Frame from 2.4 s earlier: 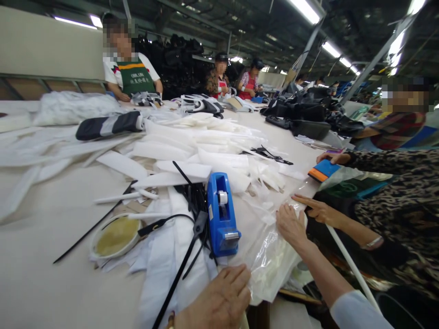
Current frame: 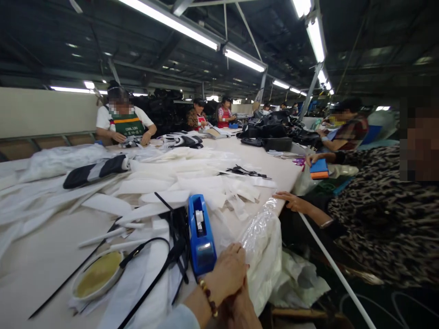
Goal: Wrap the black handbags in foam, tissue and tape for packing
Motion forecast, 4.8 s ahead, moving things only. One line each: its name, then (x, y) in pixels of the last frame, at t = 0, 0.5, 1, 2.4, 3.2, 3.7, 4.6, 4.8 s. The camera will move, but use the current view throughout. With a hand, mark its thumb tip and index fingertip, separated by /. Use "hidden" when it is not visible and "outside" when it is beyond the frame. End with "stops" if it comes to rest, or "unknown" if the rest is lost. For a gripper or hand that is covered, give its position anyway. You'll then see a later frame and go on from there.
strip of clear packing tape: hidden hidden hidden hidden hidden (284, 184) (273, 203) (271, 203)
left hand: (246, 265)/(246, 254) (235, 262)/(244, 252) (248, 272)/(245, 256) (208, 239)/(210, 233) (234, 205)/(233, 207) (254, 203)/(257, 205) (268, 202)/(267, 204) (268, 206)/(268, 206)
right hand: (217, 294)/(215, 284) (241, 238)/(239, 229) (233, 204)/(239, 200) (203, 249)/(197, 236) (271, 212)/(273, 207) (277, 194)/(283, 196) (267, 202)/(269, 204) (266, 203)/(269, 205)

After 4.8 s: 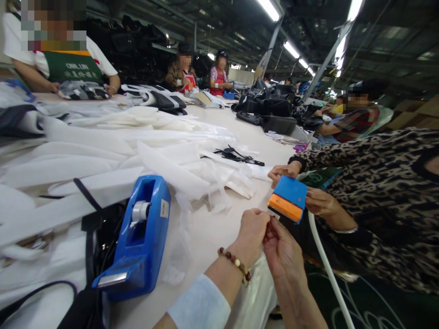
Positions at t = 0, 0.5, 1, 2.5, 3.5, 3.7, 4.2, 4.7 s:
strip of clear packing tape: (278, 217) (279, 214) (248, 236) (226, 278) (216, 295) (214, 295) (216, 287) (211, 267)
left hand: (272, 221)/(273, 221) (265, 227)/(268, 236) (206, 274)/(207, 291) outside outside outside outside outside
right hand: (272, 218)/(274, 218) (267, 231)/(269, 230) (202, 292)/(203, 287) outside unknown

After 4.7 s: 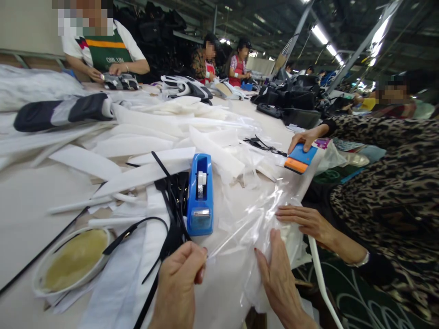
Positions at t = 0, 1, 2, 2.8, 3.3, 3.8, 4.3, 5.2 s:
strip of clear packing tape: (252, 224) (254, 242) (255, 232) (264, 229) stops
left hand: (202, 251)/(196, 277) (209, 270)/(213, 286) (209, 278)/(212, 273) (253, 291)/(257, 257) (258, 293)/(257, 252) (243, 268)/(252, 253) (240, 266)/(251, 252) (244, 267)/(252, 253)
right hand: (258, 251)/(271, 231) (260, 253)/(257, 236) (253, 276)/(235, 255) (263, 304)/(248, 287) (242, 229)/(250, 211) (247, 212)/(260, 198) stops

